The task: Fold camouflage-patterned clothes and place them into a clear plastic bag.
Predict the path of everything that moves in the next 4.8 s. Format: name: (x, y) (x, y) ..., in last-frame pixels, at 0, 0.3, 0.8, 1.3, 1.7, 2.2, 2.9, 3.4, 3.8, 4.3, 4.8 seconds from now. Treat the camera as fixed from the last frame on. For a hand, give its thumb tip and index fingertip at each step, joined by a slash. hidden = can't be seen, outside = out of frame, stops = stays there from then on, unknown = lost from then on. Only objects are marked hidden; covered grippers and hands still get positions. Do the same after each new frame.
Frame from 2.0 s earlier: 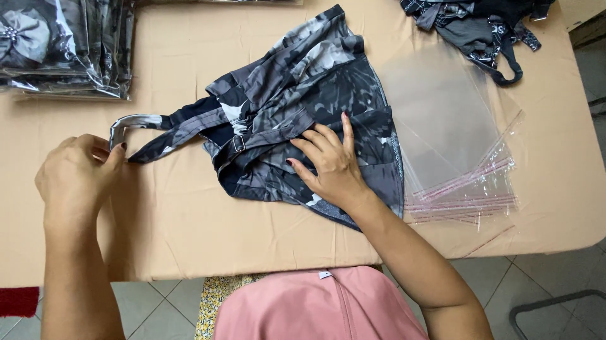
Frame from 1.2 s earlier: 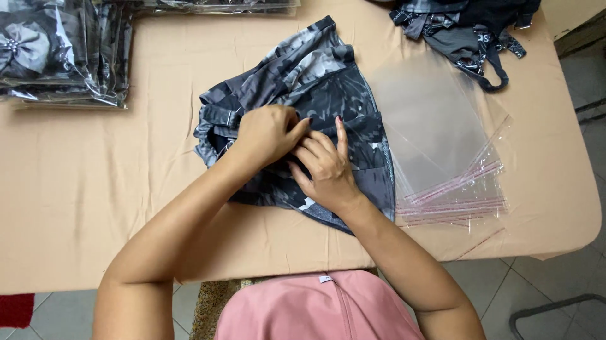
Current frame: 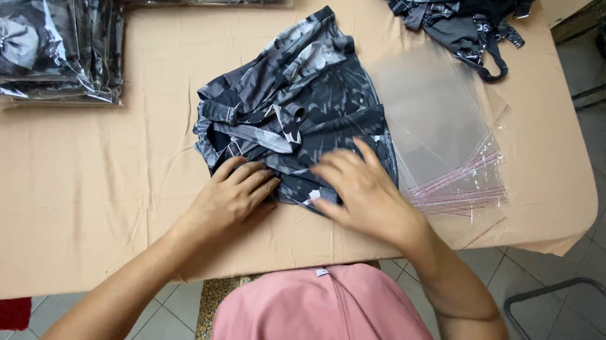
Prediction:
gray camouflage halter top with flower: (301, 121) (300, 122) (295, 107) (297, 105) (297, 106) (294, 107) (291, 101) (292, 100) (290, 103) stops
left hand: (275, 202)/(275, 182) (259, 195)/(270, 181) (250, 174)/(250, 166) (249, 158)/(249, 146) (249, 155)/(248, 145) (250, 153)/(247, 141) (257, 169)/(253, 139) (256, 161)/(250, 141) (231, 131)/(233, 124) (256, 67)/(249, 54) (270, 76)/(274, 57)
right hand: (314, 204)/(314, 172) (360, 233)/(352, 214) (388, 138)/(389, 128) (296, 163)/(296, 123) (299, 183)/(298, 132) (342, 115)/(359, 90) (357, 104)/(368, 105) (320, 132)/(319, 104) (327, 132)/(328, 101) stops

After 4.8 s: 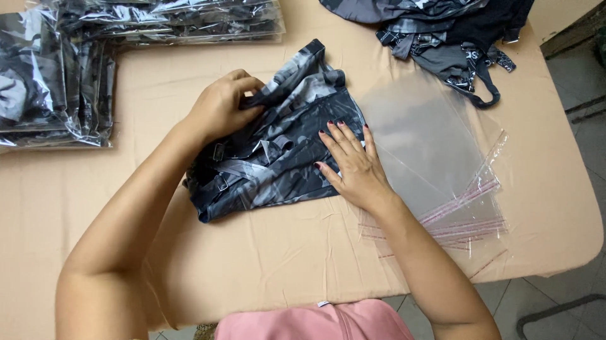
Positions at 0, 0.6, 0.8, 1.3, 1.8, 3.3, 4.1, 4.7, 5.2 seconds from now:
gray camouflage halter top with flower: (280, 140) (280, 161) (281, 161) (281, 158) (282, 161) (277, 164) (281, 166) (284, 164) (275, 163)
left hand: (261, 111)/(264, 93) (279, 159)/(283, 154) (276, 158)/(285, 151) (192, 139)/(210, 125) (202, 168)/(214, 150) (249, 188)/(247, 145) (227, 173)/(240, 152) (221, 171)/(225, 138) (268, 192)/(272, 167)
right hand: (318, 165)/(320, 134) (324, 147)/(305, 127) (299, 134)/(290, 128) (338, 98)/(339, 95) (366, 152)/(359, 144) (334, 163)/(316, 141) (246, 204)/(264, 154) (248, 209)/(264, 156) (318, 167)/(325, 135)

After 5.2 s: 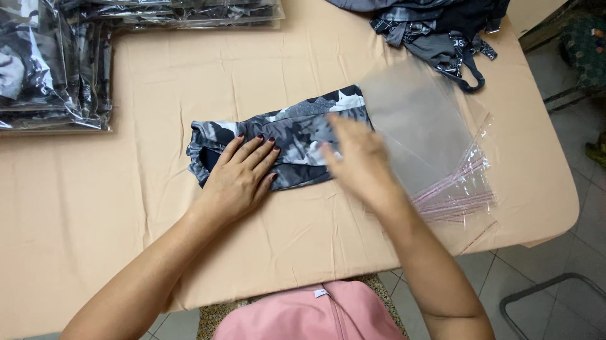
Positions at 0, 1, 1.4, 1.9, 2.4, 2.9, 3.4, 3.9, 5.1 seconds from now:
gray camouflage halter top with flower: (282, 146) (276, 144) (288, 140) (288, 140) (246, 146) (239, 153) stops
left hand: (276, 174)/(278, 150) (271, 178)/(286, 154) (280, 141)/(289, 121) (299, 166)/(287, 137) (290, 194)/(284, 175) (282, 190)/(282, 191) (190, 189)/(192, 174) (247, 167)/(233, 129) (243, 190)/(244, 142)
right hand: (323, 148)/(329, 119) (322, 114)/(331, 97) (360, 116)/(368, 105) (358, 117)/(364, 106) (244, 136)/(247, 114) (222, 155)/(219, 143) (210, 170)/(207, 161) (246, 163)/(247, 122) (248, 168)/(248, 127)

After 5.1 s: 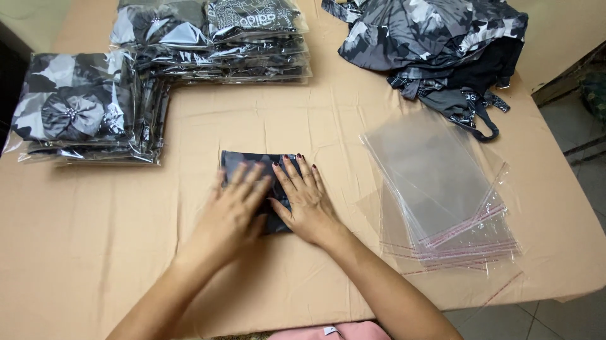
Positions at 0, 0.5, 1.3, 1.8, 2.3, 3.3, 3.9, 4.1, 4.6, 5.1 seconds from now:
gray camouflage halter top with flower: (263, 189) (264, 187) (267, 189) (264, 186) (270, 162) (302, 191) stops
clear plastic bag: (432, 177) (432, 177) (432, 177) (432, 177) (432, 177) (432, 177) (425, 174) (425, 174) (426, 175) (393, 179)
left hand: (266, 223)/(270, 179) (287, 235)/(283, 186) (278, 234)/(282, 187) (264, 218)/(285, 189) (238, 173)/(249, 171) (307, 201)/(309, 169) (326, 210)/(326, 176) (326, 209)/(326, 174) (326, 209)/(326, 173) (304, 189)/(312, 157)
right hand: (272, 202)/(274, 166) (285, 195)/(284, 159) (356, 199)/(358, 173) (337, 219)/(333, 200) (318, 188)/(333, 147) (393, 191)/(397, 161) (395, 196)/(396, 172) (400, 188)/(397, 175) (407, 181)/(410, 177) (366, 171)/(365, 168)

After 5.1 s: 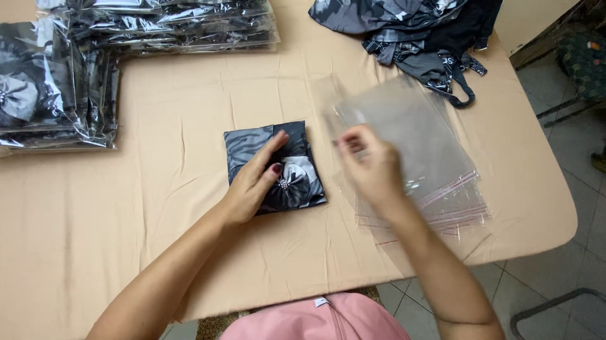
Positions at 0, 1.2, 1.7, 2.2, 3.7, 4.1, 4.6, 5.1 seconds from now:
gray camouflage halter top with flower: (275, 168) (275, 168) (275, 168) (275, 168) (298, 152) (302, 150) (301, 140) (305, 131)
clear plastic bag: (369, 151) (287, 112) (251, 113) (233, 113) (229, 117) (234, 116) (232, 115) (237, 113)
left hand: (277, 167)/(283, 132) (248, 166)/(246, 136) (225, 148)/(204, 120) (275, 186)/(262, 147) (270, 187)/(284, 164) (282, 171)/(300, 162) (303, 166)/(297, 150) (279, 158)/(301, 132)
right hand: (342, 145)/(340, 141) (337, 123)/(335, 118) (316, 140)/(319, 121) (321, 144)/(323, 118) (330, 154)/(323, 120) (330, 154)/(311, 138) (294, 183)/(308, 140) (314, 168)/(315, 145)

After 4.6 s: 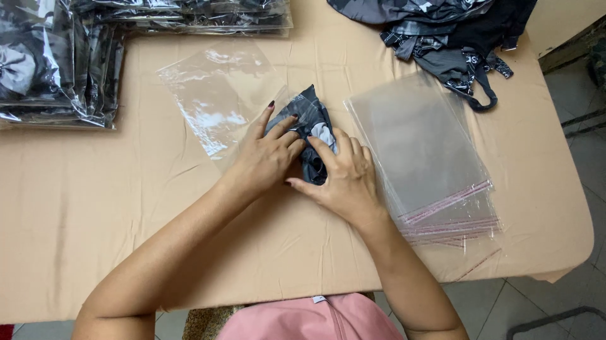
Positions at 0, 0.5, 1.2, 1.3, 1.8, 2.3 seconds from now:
gray camouflage halter top with flower: (303, 137) (308, 128) (316, 116) (329, 105) (341, 100) (261, 167)
clear plastic bag: (232, 106) (233, 106) (215, 101) (214, 95) (226, 98) (227, 99)
left hand: (303, 164)/(299, 146) (278, 154)/(302, 130) (226, 142)/(229, 133) (222, 125)/(225, 119) (247, 144)/(235, 106) (230, 146)/(234, 117)
right hand: (291, 182)/(309, 138) (314, 167)/(317, 144) (327, 150)/(335, 129) (339, 142)/(349, 123) (351, 137)/(354, 121) (293, 194)/(287, 172)

